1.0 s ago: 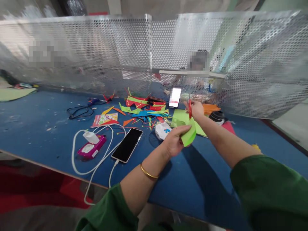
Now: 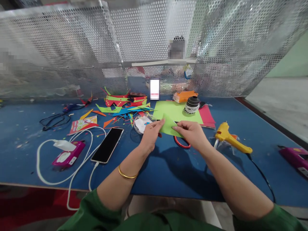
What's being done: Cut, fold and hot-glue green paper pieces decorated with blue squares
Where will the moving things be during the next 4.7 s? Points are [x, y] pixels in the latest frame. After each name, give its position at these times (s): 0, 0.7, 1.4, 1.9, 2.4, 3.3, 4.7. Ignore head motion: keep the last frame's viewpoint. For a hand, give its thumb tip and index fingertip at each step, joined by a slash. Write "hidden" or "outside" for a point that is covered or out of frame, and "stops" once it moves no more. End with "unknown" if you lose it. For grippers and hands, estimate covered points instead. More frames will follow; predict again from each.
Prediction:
folded green paper piece: [169, 126] [173, 121] [174, 120] [175, 118] [168, 126] [172, 120] [166, 161]
left hand: [167, 118]/[168, 126] [168, 120]/[169, 126] [170, 122]/[168, 127] [168, 118]/[167, 122] [169, 123]/[167, 122] [167, 119]/[166, 121] [160, 169]/[162, 169]
right hand: [170, 126]/[177, 133] [179, 123]/[181, 128] [181, 121]/[180, 126] [177, 122]/[180, 128] [172, 126]/[178, 135] [175, 124]/[178, 127] [172, 171]/[167, 167]

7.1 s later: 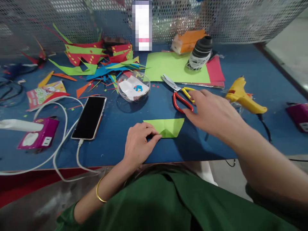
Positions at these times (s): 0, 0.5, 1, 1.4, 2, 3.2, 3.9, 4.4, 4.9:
folded green paper piece: [166, 128] [166, 129] [158, 124] [157, 126] [152, 130] [151, 135] [144, 142] [143, 141] [160, 134]
scissors with red and yellow handles: [179, 94] [189, 91] [198, 139] [188, 128] [185, 143] [179, 115] [183, 116] stops
left hand: [159, 134]/[159, 138] [160, 134]/[159, 138] [150, 130]/[152, 131] [149, 130]/[148, 132] [146, 131]/[146, 133] [144, 140]/[145, 141] [143, 150]/[144, 153] [139, 148]/[142, 149] [153, 144]/[156, 145]
right hand: [186, 110]/[187, 103] [194, 100]/[191, 86] [195, 160]/[189, 130] [188, 135]/[187, 120] [182, 158]/[178, 134] [181, 121]/[183, 118] [116, 120]/[114, 105] [126, 121]/[121, 117] [171, 141]/[167, 141]

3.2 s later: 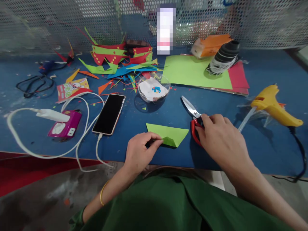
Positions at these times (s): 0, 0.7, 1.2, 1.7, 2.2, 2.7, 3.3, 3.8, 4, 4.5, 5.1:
folded green paper piece: [168, 135] [161, 142] [159, 141] [177, 136] [168, 129] stops
left hand: [160, 140]/[161, 141] [159, 150]/[160, 153] [155, 147]/[158, 149] [169, 145]/[173, 147] [162, 140]/[164, 142] [161, 137]/[162, 140] [161, 136]/[158, 140] [161, 134]/[158, 139] [160, 134]/[158, 139] [160, 135]/[157, 139] [161, 136]/[164, 134]
right hand: [200, 125]/[202, 122] [133, 117]/[132, 102] [149, 119]/[142, 115] [189, 144]/[184, 144] [180, 137]/[176, 136] [178, 134]/[178, 137] [175, 133]/[179, 137] stops

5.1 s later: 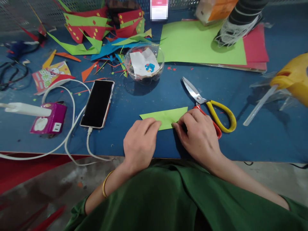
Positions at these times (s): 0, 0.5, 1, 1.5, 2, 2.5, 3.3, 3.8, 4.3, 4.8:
folded green paper piece: [165, 119] [165, 119] [165, 119] [165, 121] [171, 109] [196, 38] [195, 62] [196, 66] [194, 59] [187, 53]
scissors with red and yellow handles: [205, 105] [205, 105] [205, 105] [205, 105] [205, 105] [205, 105] [205, 105] [205, 105] [207, 108] [235, 133]
yellow hot glue gun: [292, 78] [292, 78] [292, 78] [292, 78] [292, 78] [292, 78] [301, 83] outside stops
left hand: [157, 127]/[161, 125] [167, 144]/[168, 128] [163, 146]/[164, 128] [157, 146]/[155, 133] [170, 113]/[170, 115] [208, 50]/[191, 56] [199, 73]/[187, 72] [197, 76]/[189, 75] [193, 69]/[187, 72] [187, 68]/[183, 70]
right hand: [176, 122]/[180, 126] [184, 123]/[181, 114] [172, 145]/[169, 128] [181, 132]/[174, 126] [194, 123]/[185, 112] [208, 126]/[204, 120] [271, 105]/[261, 99] outside/[306, 119] [213, 119]/[212, 100] [220, 153]/[222, 124]

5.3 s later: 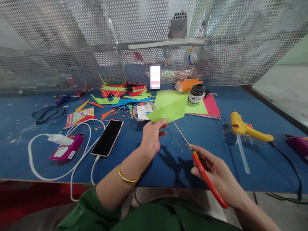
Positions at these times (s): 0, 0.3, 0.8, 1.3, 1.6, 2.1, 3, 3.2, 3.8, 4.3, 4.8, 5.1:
folded green paper piece: [168, 112] [169, 114] [170, 115] [171, 116] [171, 116] [172, 116] [185, 129] stops
scissors with red and yellow handles: [194, 155] [189, 149] [186, 149] [186, 148] [186, 148] [187, 148] [208, 163] stops
left hand: [169, 119]/[164, 118] [170, 121]/[167, 119] [171, 122]/[168, 121] [172, 123]/[169, 121] [172, 122]/[169, 122] [173, 122]/[171, 121] [183, 130]/[179, 131] stops
right hand: [187, 166]/[184, 149] [182, 159]/[180, 145] [179, 155]/[176, 144] [179, 155]/[175, 144] [179, 155]/[176, 144] [179, 154]/[176, 144] [207, 177]/[200, 156] [208, 180]/[200, 156] [208, 178]/[200, 157] [208, 179]/[200, 157] [206, 179]/[199, 158] [206, 178]/[198, 157]

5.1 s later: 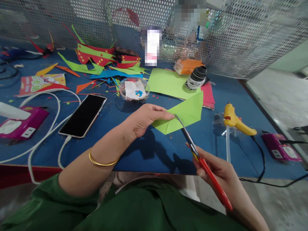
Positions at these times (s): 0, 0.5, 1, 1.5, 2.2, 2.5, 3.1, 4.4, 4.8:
folded green paper piece: [179, 116] [178, 115] [177, 116] [177, 114] [181, 124] [181, 124] [181, 122] [154, 137] [154, 144]
scissors with red and yellow handles: [197, 155] [197, 154] [210, 165] [209, 166] [200, 159] [198, 157] [199, 157] [198, 133] [198, 133]
left hand: [178, 116]/[173, 117] [178, 115]/[172, 117] [176, 116]/[170, 116] [177, 115]/[170, 115] [181, 123]/[177, 124] [180, 123]/[176, 124] [180, 123]/[175, 123] [155, 135]/[150, 140] [149, 140]/[152, 138]
right hand: [192, 167]/[187, 146] [195, 174]/[188, 147] [216, 190]/[198, 154] [207, 186]/[197, 155] [195, 168]/[187, 150] [194, 167]/[185, 148] [197, 176]/[187, 149] [165, 141]/[161, 139] [165, 145]/[162, 144]

